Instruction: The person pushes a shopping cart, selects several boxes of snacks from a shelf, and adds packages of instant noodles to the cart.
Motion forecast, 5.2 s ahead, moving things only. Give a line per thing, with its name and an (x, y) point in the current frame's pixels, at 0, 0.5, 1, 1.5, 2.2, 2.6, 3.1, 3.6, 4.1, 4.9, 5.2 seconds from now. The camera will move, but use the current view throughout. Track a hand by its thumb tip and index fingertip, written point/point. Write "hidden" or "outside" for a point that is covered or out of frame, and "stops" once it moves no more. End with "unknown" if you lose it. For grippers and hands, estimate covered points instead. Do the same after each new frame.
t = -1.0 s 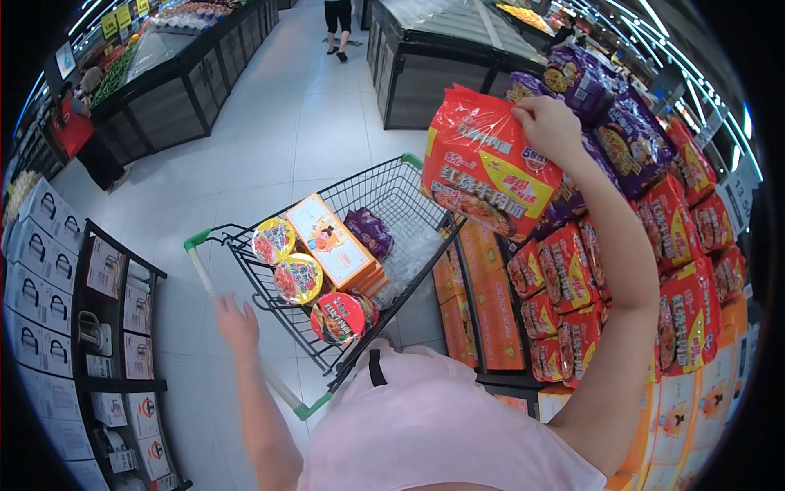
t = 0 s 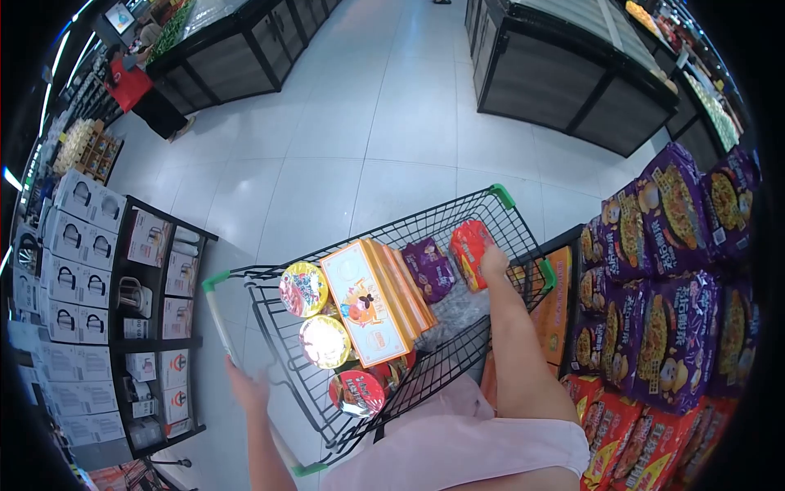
shopping cart with green corners: (386, 313) (389, 312) (394, 306) (400, 317) (381, 328) (375, 342) (391, 313) (389, 314) (388, 321) (370, 337) (377, 341)
purple instant noodle multipack: (732, 338) (732, 338) (732, 338) (732, 338) (732, 338) (732, 338) hidden hidden hidden outside outside
left hand: (259, 373)/(227, 356) (259, 374)/(227, 356) (249, 364)/(234, 354) (252, 361)/(241, 352) (250, 354)/(243, 346) (246, 357)/(240, 351) (246, 347)/(240, 342) (245, 343)/(239, 339) (246, 348)/(240, 343) (248, 356)/(242, 350) (248, 355)/(243, 352)
right hand: (487, 250)/(488, 254) (474, 267)/(480, 256) (511, 342)/(509, 334) outside/(588, 481) unknown

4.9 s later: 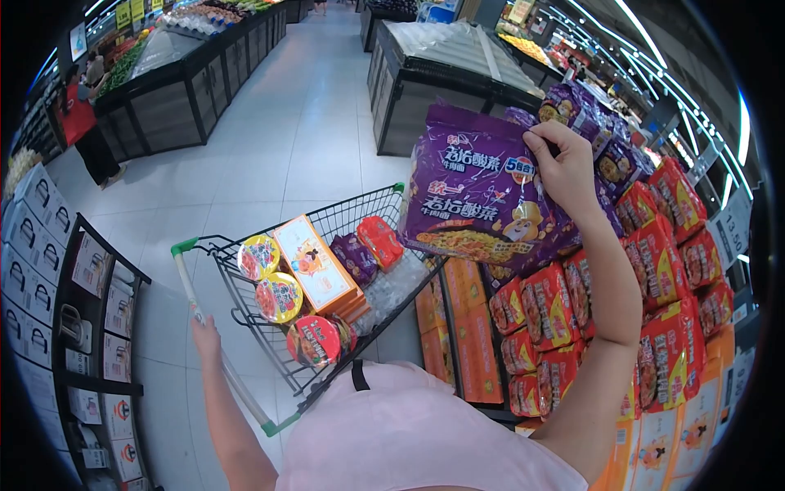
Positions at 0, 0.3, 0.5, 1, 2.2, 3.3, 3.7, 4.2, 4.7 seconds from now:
shopping cart with green corners: (319, 288) (325, 290) (325, 286) (326, 289) (330, 280) (337, 267) (332, 260) (333, 250) (340, 227)
purple instant noodle multipack: (476, 190) (484, 163) (530, 142) (561, 123) (392, 287) (395, 261) stops
left hand: (210, 317)/(203, 318) (210, 317)/(203, 319) (209, 317)/(201, 319) (210, 317)/(203, 319) (207, 317)/(204, 320) (208, 318)/(201, 322) (219, 310)/(211, 316) (225, 290)/(213, 296) (245, 246)/(233, 251)
right hand: (530, 132)/(532, 133) (572, 133)/(562, 138) (602, 128)/(588, 117) (595, 119)/(582, 110) (406, 266)/(405, 267) (419, 271)/(441, 260) (418, 255)/(436, 243) (406, 258)/(423, 252) (396, 257)/(412, 250)

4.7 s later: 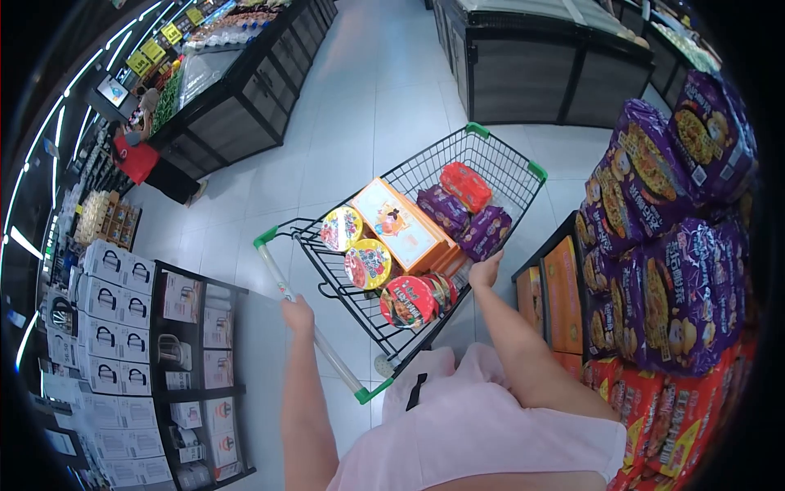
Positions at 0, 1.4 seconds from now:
shopping cart with green corners: (407, 243) (420, 178)
left hand: (300, 295)/(291, 301) (354, 213)/(352, 181)
right hand: (482, 263)/(503, 250) (464, 254)/(471, 259)

